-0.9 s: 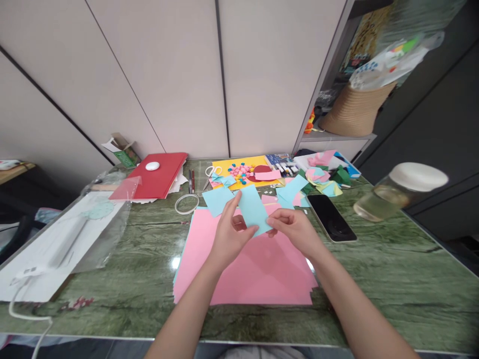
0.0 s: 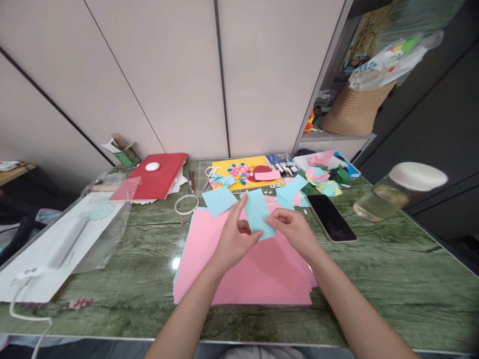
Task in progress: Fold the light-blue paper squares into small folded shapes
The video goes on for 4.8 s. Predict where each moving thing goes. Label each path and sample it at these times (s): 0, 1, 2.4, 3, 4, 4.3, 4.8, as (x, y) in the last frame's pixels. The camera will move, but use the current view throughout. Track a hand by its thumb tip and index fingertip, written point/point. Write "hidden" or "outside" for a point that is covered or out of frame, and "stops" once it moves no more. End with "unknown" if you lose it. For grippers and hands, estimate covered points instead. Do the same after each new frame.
light-blue folded paper square: (259, 214) (252, 214) (252, 228) (245, 228) (250, 237) (246, 235) (241, 225)
left hand: (263, 232)/(247, 195) (257, 227)/(251, 200) (251, 220)/(246, 203) (247, 219)/(253, 211) (254, 221)/(248, 225) (247, 216)/(241, 220) (232, 207)/(230, 205)
right hand: (267, 218)/(274, 227) (262, 223)/(266, 229) (267, 229)/(271, 234) (263, 224)/(257, 216) (261, 227)/(261, 233) (261, 231)/(263, 236) (261, 223)/(260, 226)

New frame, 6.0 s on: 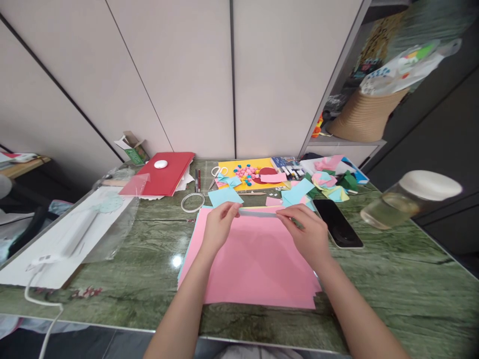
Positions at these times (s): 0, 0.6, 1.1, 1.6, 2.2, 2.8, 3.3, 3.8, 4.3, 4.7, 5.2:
light-blue folded paper square: (257, 213) (258, 212) (258, 214) (256, 214) (255, 217) (258, 221) (261, 223) (264, 222) (265, 228) (267, 235) (259, 227)
left hand: (239, 205)/(244, 208) (238, 205)/(244, 204) (242, 214)/(240, 199) (244, 213)/(246, 199) (250, 217)/(248, 196) (256, 222)/(254, 219) (260, 226)/(258, 222) (265, 227)/(261, 227) (267, 228)/(261, 230) (269, 232)/(263, 235) (258, 221)/(255, 224)
right hand: (282, 216)/(277, 217) (283, 218)/(278, 217) (282, 220)/(276, 219) (281, 224)/(276, 223) (279, 225)/(272, 224) (274, 224)/(270, 221) (271, 226)/(268, 225) (272, 227)/(269, 227) (272, 228)/(270, 230) (273, 233)/(272, 236) (261, 239)/(262, 223)

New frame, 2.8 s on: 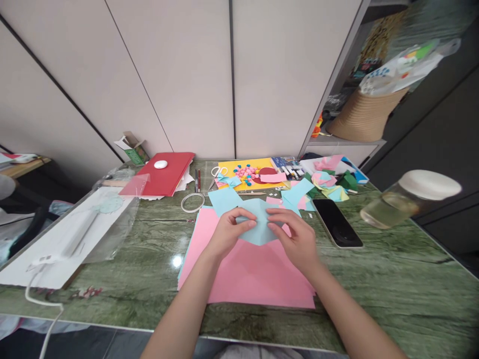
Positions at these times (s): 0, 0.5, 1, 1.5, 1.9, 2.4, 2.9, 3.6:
light-blue folded paper square: (257, 221) (260, 223) (264, 222) (265, 228) (266, 235) (258, 227) (260, 221) (265, 227)
left hand: (256, 222)/(253, 219) (260, 226)/(257, 221) (265, 227)/(261, 226) (266, 227)/(261, 230) (268, 232)/(262, 235) (258, 221)/(255, 224) (265, 227)/(259, 221) (266, 230)/(261, 217)
right hand: (273, 224)/(270, 221) (270, 226)/(267, 225) (271, 227)/(268, 227) (271, 228)/(270, 230) (273, 233)/(272, 236) (261, 239)/(261, 223) (269, 226)/(267, 218) (269, 219)/(270, 215)

